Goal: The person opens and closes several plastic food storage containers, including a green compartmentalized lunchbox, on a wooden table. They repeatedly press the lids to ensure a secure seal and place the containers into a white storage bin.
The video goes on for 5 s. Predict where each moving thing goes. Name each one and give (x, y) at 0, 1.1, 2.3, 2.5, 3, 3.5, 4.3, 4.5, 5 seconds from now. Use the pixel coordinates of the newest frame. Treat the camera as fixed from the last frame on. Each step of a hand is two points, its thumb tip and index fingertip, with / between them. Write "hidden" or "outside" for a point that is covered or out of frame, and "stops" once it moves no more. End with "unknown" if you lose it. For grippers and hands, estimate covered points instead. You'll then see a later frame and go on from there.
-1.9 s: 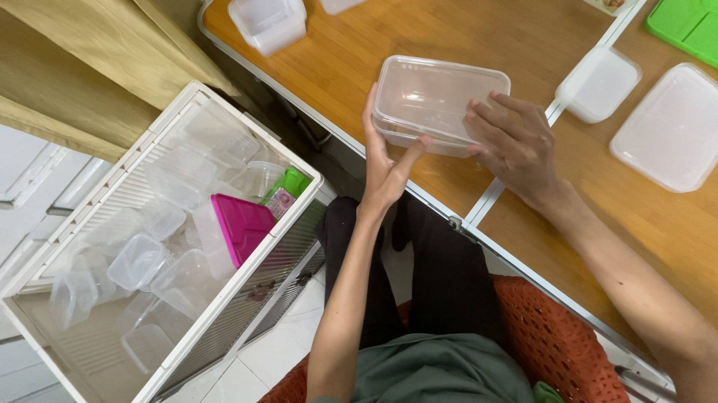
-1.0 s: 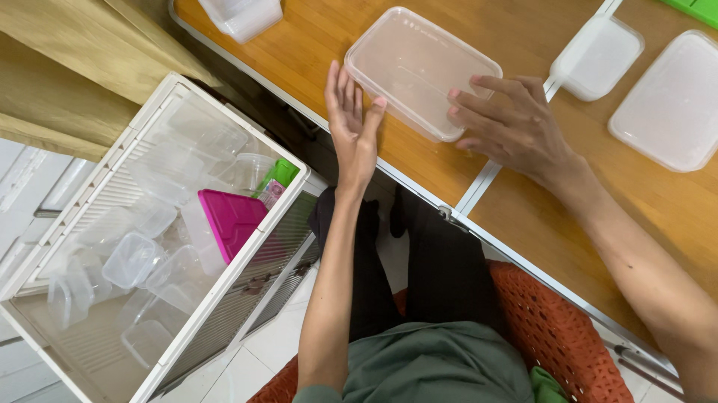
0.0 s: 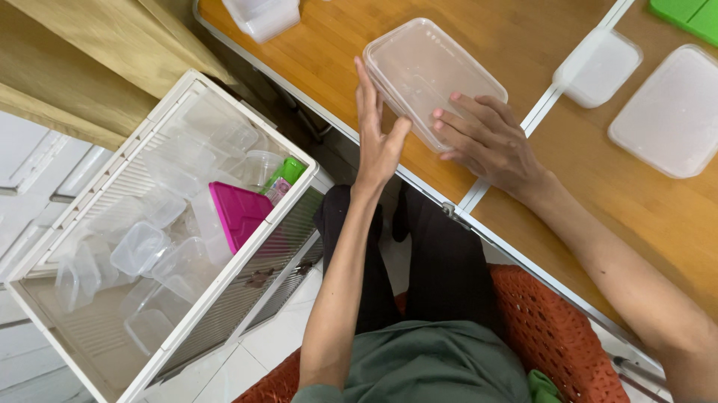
clear rectangular container lid: (435, 83) (438, 84) (439, 92) (439, 93) (439, 96) (438, 86) (447, 75) stops
clear rectangular food container: (432, 92) (436, 90) (437, 100) (437, 100) (437, 101) (436, 98) (446, 82) stops
left hand: (411, 120)/(357, 57) (406, 119)/(362, 55) (420, 108)/(385, 54) (410, 116)/(385, 53) (401, 111)/(386, 51) (407, 112)/(383, 55) (408, 107)/(395, 63) (450, 154)/(409, 78) (455, 139)/(392, 71)
right hand: (439, 157)/(436, 128) (446, 147)/(441, 140) (441, 165)/(434, 120) (439, 164)/(432, 123) (431, 158)/(428, 126) (448, 138)/(440, 112) (453, 140)/(455, 104) (453, 130)/(455, 96) (446, 136)/(452, 99)

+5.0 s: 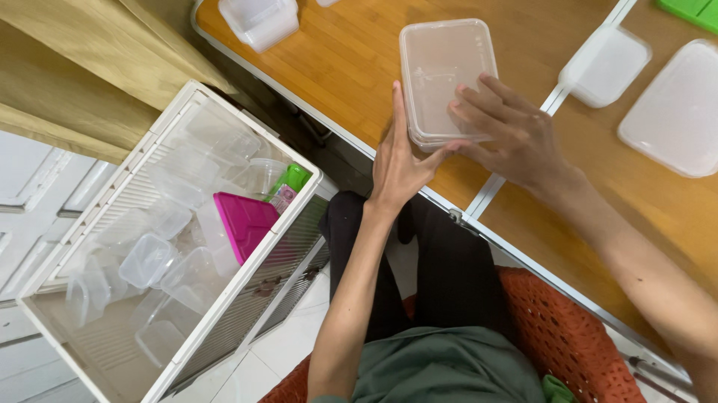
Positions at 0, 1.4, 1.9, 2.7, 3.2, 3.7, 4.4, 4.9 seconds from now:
left hand: (459, 147)/(393, 82) (447, 153)/(403, 78) (449, 151)/(396, 80) (448, 148)/(390, 77) (449, 149)/(399, 75) (453, 156)/(407, 78) (455, 155)/(400, 76) (454, 153)/(395, 79)
right hand: (449, 145)/(455, 109) (457, 141)/(460, 108) (457, 147)/(458, 106) (466, 126)/(450, 106) (466, 136)/(459, 105) (469, 137)/(469, 95) (466, 142)/(467, 104) (475, 138)/(474, 94)

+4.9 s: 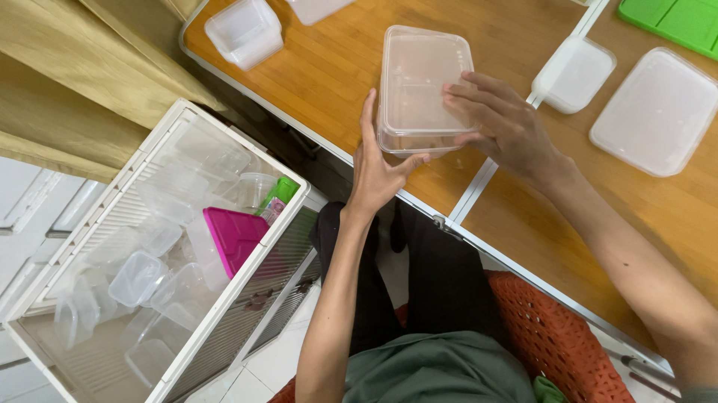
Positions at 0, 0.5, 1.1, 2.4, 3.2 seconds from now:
clear rectangular container lid: (427, 81) (432, 83) (461, 62) (427, 87) (436, 64)
clear rectangular food container: (424, 96) (428, 97) (448, 94) (425, 97) (423, 93)
left hand: (433, 158)/(373, 90) (438, 160)/(386, 99) (452, 151)/(405, 85) (433, 151)/(374, 77) (428, 148)/(369, 72)
right hand: (451, 144)/(447, 102) (449, 146)/(452, 100) (483, 108)/(484, 74) (457, 161)/(452, 109) (498, 88)/(486, 65)

